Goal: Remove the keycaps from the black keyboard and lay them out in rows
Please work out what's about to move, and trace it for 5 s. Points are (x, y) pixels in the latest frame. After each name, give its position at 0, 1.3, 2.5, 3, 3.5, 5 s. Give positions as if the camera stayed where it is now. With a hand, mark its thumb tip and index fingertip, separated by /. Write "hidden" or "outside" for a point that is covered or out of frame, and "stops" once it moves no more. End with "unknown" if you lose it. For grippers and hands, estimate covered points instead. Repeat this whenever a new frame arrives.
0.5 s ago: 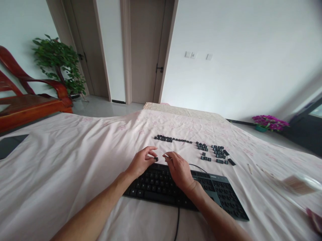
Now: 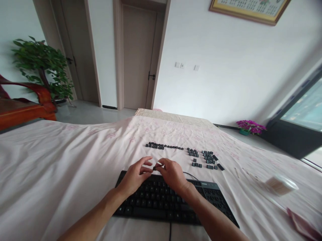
wire keycap puller: (160, 165) (172, 145) (161, 172) (161, 175) (169, 179) hidden
black keycap: (155, 168) (166, 149) stops
left hand: (150, 173)/(152, 158) (149, 175)/(154, 172) (153, 181)/(155, 183) (154, 183)/(155, 185) (156, 180)/(157, 180) (144, 170)/(147, 169)
right hand: (159, 166)/(158, 165) (171, 141)/(167, 147) (155, 175)/(152, 181) (156, 175)/(154, 183) (161, 177)/(155, 181) (172, 149)/(172, 149)

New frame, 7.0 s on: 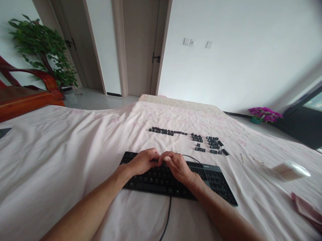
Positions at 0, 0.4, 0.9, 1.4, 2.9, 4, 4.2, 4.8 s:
wire keycap puller: (169, 156) (169, 159) (175, 162) (167, 154) hidden (176, 152) (173, 156) (183, 165)
black keycap: hidden hidden hidden (160, 156) (176, 135) stops
left hand: (161, 163)/(159, 168) (162, 165)/(160, 167) (164, 159)/(164, 157) (160, 158)/(161, 144) (159, 160)/(166, 154) (163, 166)/(166, 164) (164, 165)/(165, 166) (170, 162)/(169, 164)
right hand: (164, 156)/(158, 164) (164, 158)/(158, 165) (169, 160)/(160, 158) (166, 153)/(162, 152) (178, 135)/(178, 135) (171, 154)/(165, 162) (167, 157)/(164, 165) (176, 163)/(168, 166)

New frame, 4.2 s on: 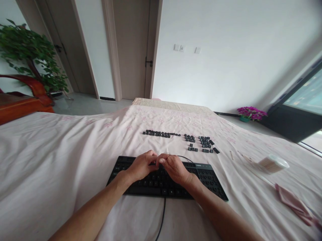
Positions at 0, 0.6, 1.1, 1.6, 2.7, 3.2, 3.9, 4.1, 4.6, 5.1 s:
wire keycap puller: (166, 157) (175, 165) (161, 157) hidden (176, 137) (171, 151) (170, 161) (172, 161) (177, 161) (165, 155)
black keycap: hidden hidden (158, 157) (174, 136) hidden (172, 136) stops
left hand: (158, 167)/(158, 168) (163, 163)/(162, 165) (157, 159)/(156, 143) (156, 164)/(161, 150) (157, 164)/(163, 155) (157, 165)/(163, 160) (163, 167)/(165, 168) (166, 168)/(167, 168) (167, 164)/(166, 166) (162, 163)/(162, 151)
right hand: (160, 158)/(157, 167) (167, 163)/(161, 167) (160, 158)/(158, 158) (176, 135)/(174, 135) (175, 131)/(170, 138) (167, 150)/(162, 157) (165, 160)/(159, 165) (166, 161)/(160, 166) (171, 159)/(163, 163) (167, 155)/(161, 152)

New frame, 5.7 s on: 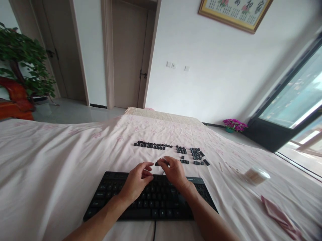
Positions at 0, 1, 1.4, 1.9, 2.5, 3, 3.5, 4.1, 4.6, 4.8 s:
wire keycap puller: (162, 161) (168, 150) (171, 147) (162, 175) (166, 176) (165, 178) (170, 180) (173, 178) (162, 172) (168, 165)
black keycap: (157, 163) (167, 148) stops
black keycap: hidden hidden hidden hidden hidden hidden hidden hidden (161, 176) (165, 167)
left hand: (151, 177)/(153, 165) (151, 178)/(156, 171) (151, 178)/(156, 172) (152, 179)/(157, 175) (154, 181)/(158, 180) (158, 182)/(159, 185) (163, 180)/(160, 185) (158, 180)/(162, 173) (157, 176)/(157, 164) (156, 175)/(158, 163)
right hand: (160, 162)/(159, 164) (169, 147)/(169, 147) (170, 141)/(164, 148) (162, 166)/(160, 173) (157, 178)/(158, 184) (156, 179)/(157, 186) (161, 180)/(161, 188) (169, 173)/(162, 174) (160, 175)/(159, 175) (166, 165)/(166, 166)

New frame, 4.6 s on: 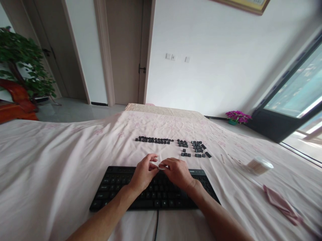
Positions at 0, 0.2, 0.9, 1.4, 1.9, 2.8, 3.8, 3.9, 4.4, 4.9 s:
wire keycap puller: (163, 165) (169, 158) hidden hidden (168, 165) (170, 169) (172, 171) (171, 167) (169, 162) hidden
black keycap: (161, 168) (165, 160) (172, 142) stops
black keycap: hidden hidden hidden hidden hidden hidden hidden (163, 169) (164, 167) (175, 143)
left hand: (158, 169)/(158, 157) (157, 168)/(159, 157) (157, 170)/(162, 163) (157, 170)/(162, 164) (158, 171)/(163, 166) (164, 175)/(164, 179) (163, 173)/(167, 168) (162, 172)/(165, 163) (161, 168)/(162, 157) (159, 168)/(164, 162)
right hand: (161, 167)/(160, 168) (167, 158)/(167, 160) (174, 141)/(174, 142) (174, 138)/(174, 140) (169, 156)/(165, 159) (166, 171)/(164, 178) (172, 169)/(165, 168) (174, 166)/(166, 162) (167, 164)/(166, 164) (178, 142)/(177, 142)

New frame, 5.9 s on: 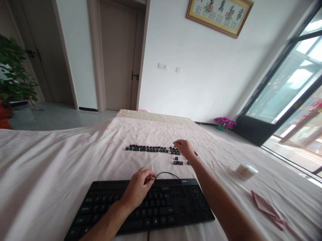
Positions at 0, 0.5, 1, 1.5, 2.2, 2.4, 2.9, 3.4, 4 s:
right hand: (176, 144)/(175, 146) (184, 152)/(182, 150) (181, 154)/(180, 152) (182, 151)/(181, 150) (183, 154)/(181, 152) (183, 153)/(181, 151) (181, 150)/(180, 149) (183, 150)/(181, 150) (179, 148)/(177, 148)

